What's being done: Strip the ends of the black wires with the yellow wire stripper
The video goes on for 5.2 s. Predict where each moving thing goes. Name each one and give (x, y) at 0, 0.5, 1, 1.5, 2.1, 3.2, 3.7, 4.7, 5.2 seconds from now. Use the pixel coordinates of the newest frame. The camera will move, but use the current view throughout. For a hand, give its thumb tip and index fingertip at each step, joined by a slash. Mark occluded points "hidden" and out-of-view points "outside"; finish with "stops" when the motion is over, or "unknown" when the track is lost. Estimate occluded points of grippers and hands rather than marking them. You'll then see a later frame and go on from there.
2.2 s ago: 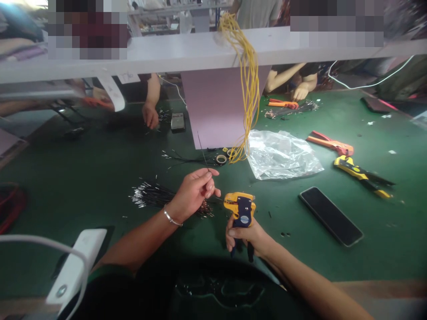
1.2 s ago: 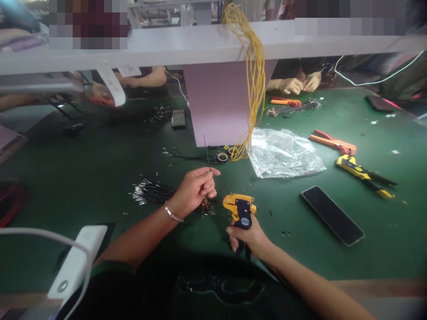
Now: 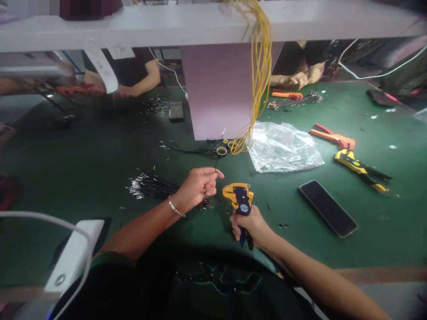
yellow wire stripper: (242, 202) (248, 202) (254, 206) (256, 205) (258, 203) (253, 211) (256, 211) (259, 203) (260, 202)
short black wire: (216, 167) (208, 162) (223, 189) (223, 192) (222, 189) (219, 182) stops
left hand: (221, 176)/(222, 178) (211, 161)/(214, 169) (226, 191)/(233, 190) (223, 193)/(229, 197) (221, 190)/(225, 191) (218, 184)/(223, 185) stops
right hand: (230, 220)/(236, 222) (236, 219)/(240, 218) (235, 220)/(241, 222) (236, 221)/(242, 222) (239, 218)/(243, 219) (235, 223)/(236, 219) (236, 229)/(236, 223) (240, 219)/(240, 218) (241, 219)/(240, 218)

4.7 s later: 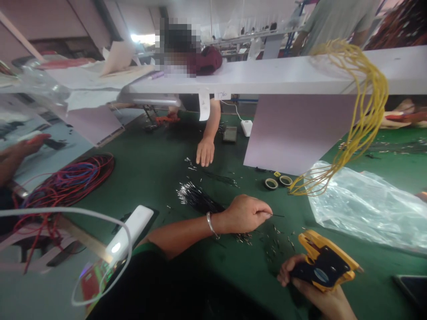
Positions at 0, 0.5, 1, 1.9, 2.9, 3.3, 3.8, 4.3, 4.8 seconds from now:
yellow wire stripper: (325, 266) (326, 265) (326, 265) (326, 266) (324, 264) (317, 259) (325, 262) stops
short black wire: (269, 213) (269, 215) (269, 215) (269, 215) (268, 220) (265, 218) (268, 220) stops
left hand: (269, 215)/(272, 219) (269, 217)/(272, 221) (269, 217)/(272, 220) (268, 217)/(272, 219) (268, 221)/(272, 224) stops

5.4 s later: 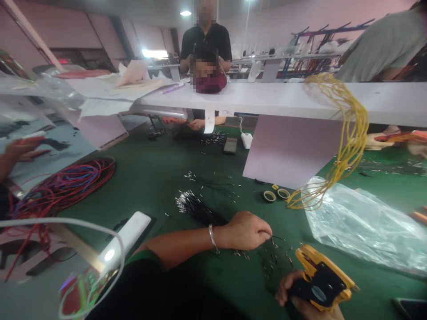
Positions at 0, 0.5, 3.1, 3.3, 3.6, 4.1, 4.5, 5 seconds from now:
yellow wire stripper: (323, 283) (323, 282) hidden (305, 290) (305, 292) (312, 291) (302, 283) (297, 277)
short black wire: (269, 235) (269, 234) (266, 231) (265, 229) (265, 229) (260, 216) (230, 199) (220, 198)
left hand: (267, 236)/(271, 240) (268, 236)/(271, 240) (264, 233)/(269, 236) (264, 232)/(268, 235) (264, 230)/(268, 234) (254, 218)/(253, 223) (230, 199)/(229, 205) (219, 199)/(219, 203)

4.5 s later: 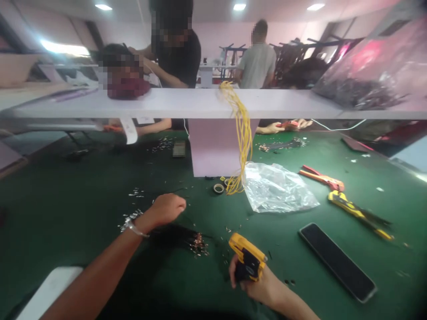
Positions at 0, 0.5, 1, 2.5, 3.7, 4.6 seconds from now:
yellow wire stripper: (248, 259) (244, 255) (244, 254) (257, 245) (270, 245) (269, 250)
short black wire: hidden hidden hidden (234, 254) (223, 249) (230, 258)
left hand: (181, 208)/(182, 214) (173, 211)/(175, 215) (184, 199)/(185, 202) (230, 252)/(230, 264) (219, 252)/(220, 255) (224, 263)/(223, 265)
right hand: (248, 290)/(236, 277) (250, 286)/(239, 278) (249, 286)/(239, 279) (240, 259)/(239, 258) (246, 253)/(249, 253) (242, 259)/(244, 264)

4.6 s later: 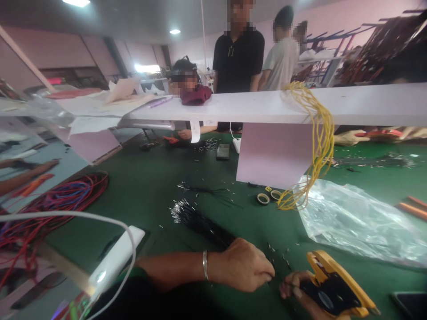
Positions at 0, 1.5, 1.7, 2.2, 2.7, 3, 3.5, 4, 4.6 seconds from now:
yellow wire stripper: (334, 290) (305, 275) (303, 275) (301, 277) (300, 276) (297, 277) (298, 280) (297, 282) (301, 280)
short black wire: (273, 276) (262, 238) (263, 241) stops
left hand: (265, 278)/(263, 279) (259, 236)/(260, 244) (258, 237)/(260, 245) (257, 238)/(259, 246) (256, 237)/(259, 244) (258, 239)/(259, 246) stops
right hand: (291, 283)/(292, 290) (290, 307)/(279, 286) (291, 310)/(278, 289) (285, 306)/(278, 294) (283, 306)/(278, 295) (281, 304)/(277, 297) (277, 302)/(279, 300) (272, 296)/(279, 300) (273, 290)/(281, 297)

